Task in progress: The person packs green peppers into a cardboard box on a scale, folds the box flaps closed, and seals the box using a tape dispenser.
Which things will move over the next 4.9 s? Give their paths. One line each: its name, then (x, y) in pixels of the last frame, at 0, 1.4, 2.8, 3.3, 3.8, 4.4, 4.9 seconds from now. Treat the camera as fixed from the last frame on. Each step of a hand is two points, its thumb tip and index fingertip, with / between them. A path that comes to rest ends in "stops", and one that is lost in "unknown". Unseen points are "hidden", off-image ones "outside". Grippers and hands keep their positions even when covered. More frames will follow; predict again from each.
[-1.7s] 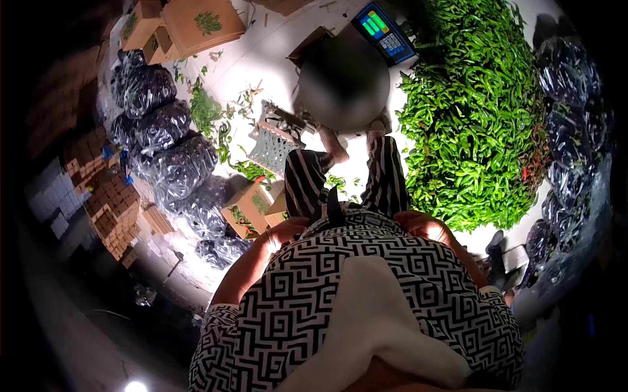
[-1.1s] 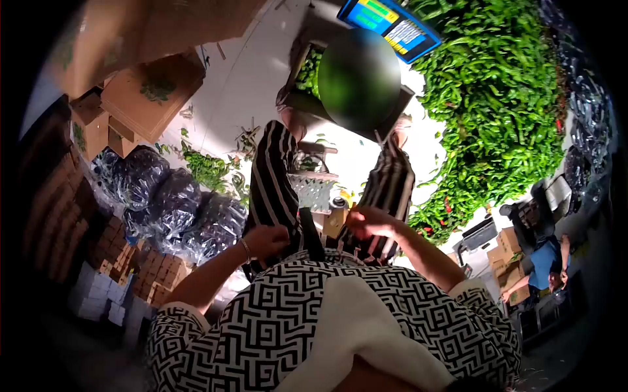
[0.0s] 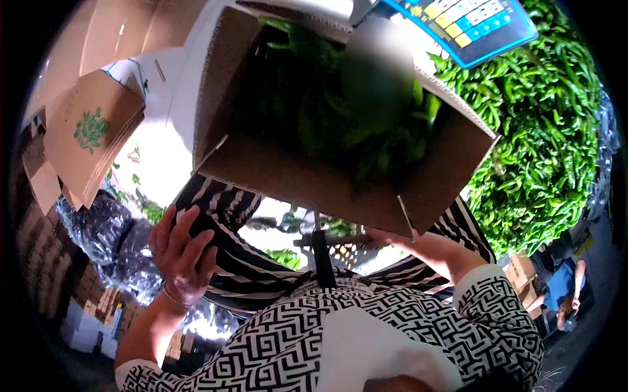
open cardboard box of peppers: (339, 122) (339, 122) (360, 91) (399, 126) stops
small folding stool: (332, 238) (352, 214) stops
left hand: (214, 246)/(206, 235) (186, 241)/(156, 232) (291, 124)/(286, 119) (188, 119)/(174, 109) (283, 120)/(291, 39) (363, 161)/(391, 121) (462, 246)/(473, 170)
right hand: (370, 243)/(363, 231) (418, 297)/(419, 267) (482, 177)/(518, 146) (519, 208)/(550, 169) (525, 197)/(551, 167) (516, 198)/(536, 165) (559, 250)/(579, 239)

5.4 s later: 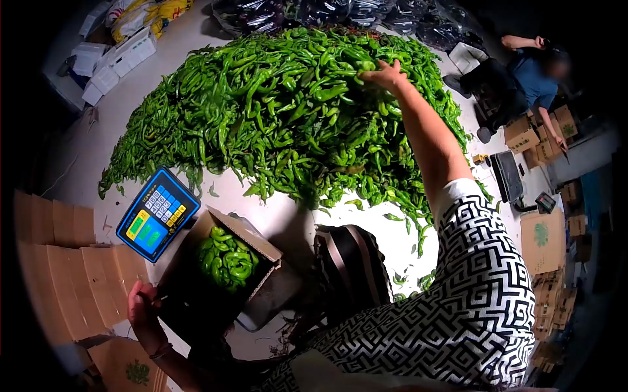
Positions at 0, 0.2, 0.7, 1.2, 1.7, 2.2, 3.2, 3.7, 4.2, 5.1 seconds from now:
handful of green peppers: (367, 71) (372, 77) (370, 91) (372, 96) (424, 63) (256, 223) (209, 285) (213, 276) hidden hidden
left hand: (135, 296)/(138, 281) (138, 295)/(141, 281) (145, 288)/(151, 275) (153, 286)/(158, 274) (147, 306)/(149, 288) (140, 320)/(139, 304) (147, 323)/(145, 307) stops
right hand: (358, 76)/(379, 60) (367, 86)/(374, 66) (375, 107)/(372, 74) (389, 99)/(376, 78) (433, 57)/(432, 35) (228, 218)/(206, 193) (214, 289)/(205, 279) (248, 264)/(233, 256) (216, 309)/(203, 310) (223, 320)/(216, 319)

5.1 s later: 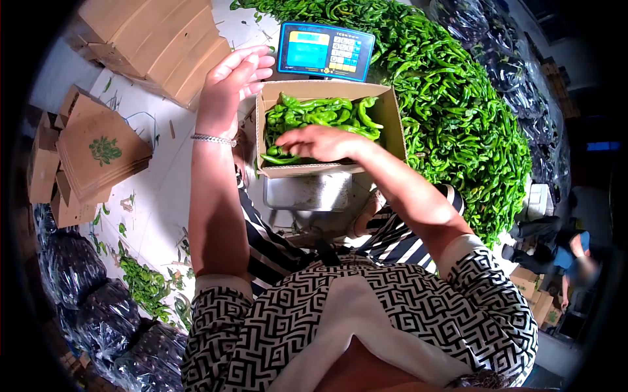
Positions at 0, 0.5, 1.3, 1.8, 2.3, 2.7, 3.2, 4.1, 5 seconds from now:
bunch of long green peppers: hidden hidden hidden hidden hidden hidden hidden (496, 169) (555, 149)
single green pepper: (286, 159) (309, 107) (297, 109) (270, 130) stops
left hand: (254, 56)/(265, 50) (250, 55)/(263, 47) (255, 56)/(265, 50) (271, 53)/(279, 50) (276, 55)/(284, 51) (289, 60)/(293, 55) (295, 53)/(299, 51) (311, 41)/(305, 45) (278, 43)/(282, 41)
right hand: (294, 153)/(281, 147) (311, 93)/(301, 104) (301, 127)/(308, 119) (295, 158)/(281, 147) (378, 119)/(375, 116) (331, 159)/(320, 135) (457, 120)/(463, 110) (494, 173)/(501, 159) (560, 161)/(559, 148)

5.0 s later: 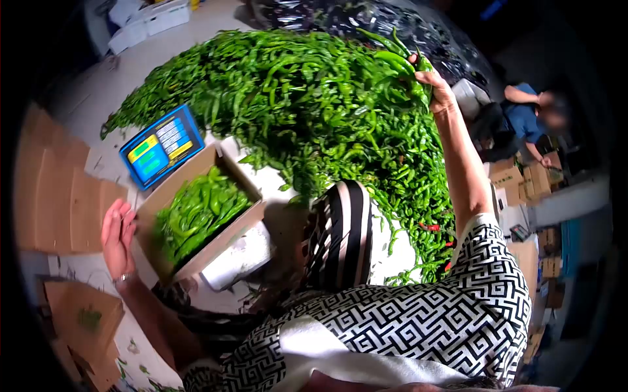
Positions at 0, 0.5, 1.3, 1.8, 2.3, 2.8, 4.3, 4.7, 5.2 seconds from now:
bunch of long green peppers: (404, 67) (175, 241) (171, 228) (179, 218) (184, 189) (194, 191) (192, 219) stops
long pointed green pepper: hidden (142, 216) (170, 247) (158, 241) (143, 216) (153, 232) (163, 229) (173, 224) (145, 249)
left hand: (113, 212)/(118, 200) (111, 252)/(113, 238) (169, 267)/(160, 235) (161, 258)/(159, 236) (140, 231)/(144, 208) (148, 235)/(154, 214) (172, 249)/(173, 238) (175, 239)/(174, 231) (133, 252)/(135, 233)
right hand: (418, 74)/(410, 60) (195, 227)/(173, 205) (178, 219)/(166, 199) (187, 216)/(172, 201) (198, 201)/(199, 191) (217, 191)/(194, 161) (240, 132)/(234, 129) (241, 130)/(235, 127) (225, 137)/(218, 134)

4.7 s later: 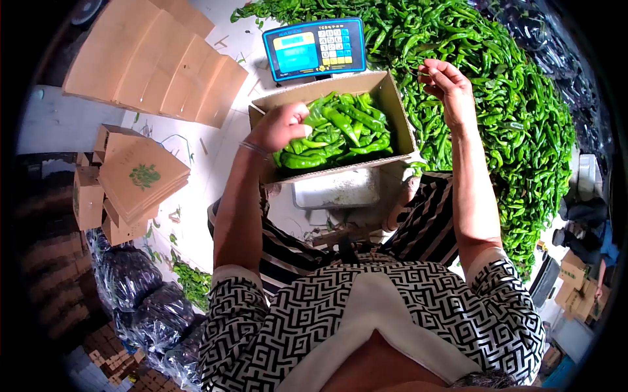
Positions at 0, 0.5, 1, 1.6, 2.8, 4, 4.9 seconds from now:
open cardboard box of peppers: (334, 129) (334, 129) (334, 129) (334, 129) (330, 120) (355, 131) (330, 122)
long pointed green pepper: (312, 116) (283, 117) (165, 243) (192, 206) hidden hidden hidden
handful of green peppers: hidden hidden hidden hidden hidden (433, 154) (497, 134)
left hand: (306, 131)/(309, 123) (267, 113)/(280, 97) (158, 254)/(156, 239) (179, 215)/(181, 188) (301, 148)/(299, 141) (316, 149)/(314, 142) (302, 142)/(303, 131)
right hand: (433, 68)/(426, 62) (415, 65)/(408, 59) (366, 55)/(359, 50) (398, 64)/(391, 57) (533, 115)/(532, 104) (423, 162)/(419, 153) (512, 118)/(510, 104)

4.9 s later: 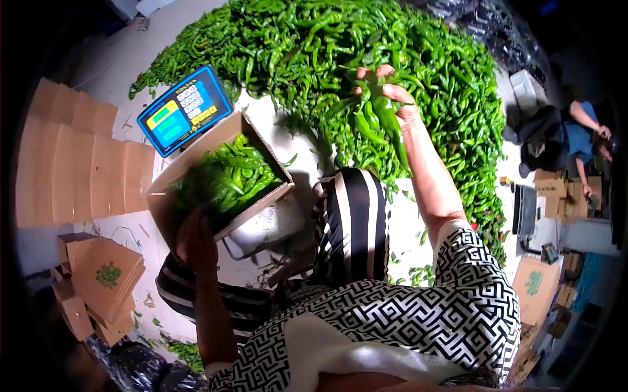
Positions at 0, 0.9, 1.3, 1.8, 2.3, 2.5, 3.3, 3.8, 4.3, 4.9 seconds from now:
handful of green peppers: (378, 113) (196, 216) (196, 216) hidden hidden hidden hidden hidden hidden hidden
large green pepper: hidden (231, 213) (231, 213) (231, 213) (223, 198) (211, 178) (211, 200) (226, 209) stops
left hand: (203, 219)/(200, 208) (168, 225)/(163, 219) (177, 213)/(181, 207) (199, 216)/(202, 212) (182, 199)/(186, 192) (173, 195)/(182, 184) (169, 200)/(180, 210) (170, 198)/(173, 197) (210, 213)/(204, 191) (154, 200)/(149, 193)
right hand: (386, 89)/(379, 73) (234, 157)/(226, 147) (224, 191)/(208, 186) (248, 163)/(242, 162) (250, 194)/(243, 185) (230, 180)/(232, 176) (233, 185)/(240, 187) (230, 146)/(226, 138) (253, 176)/(244, 166) (249, 106)/(251, 92)

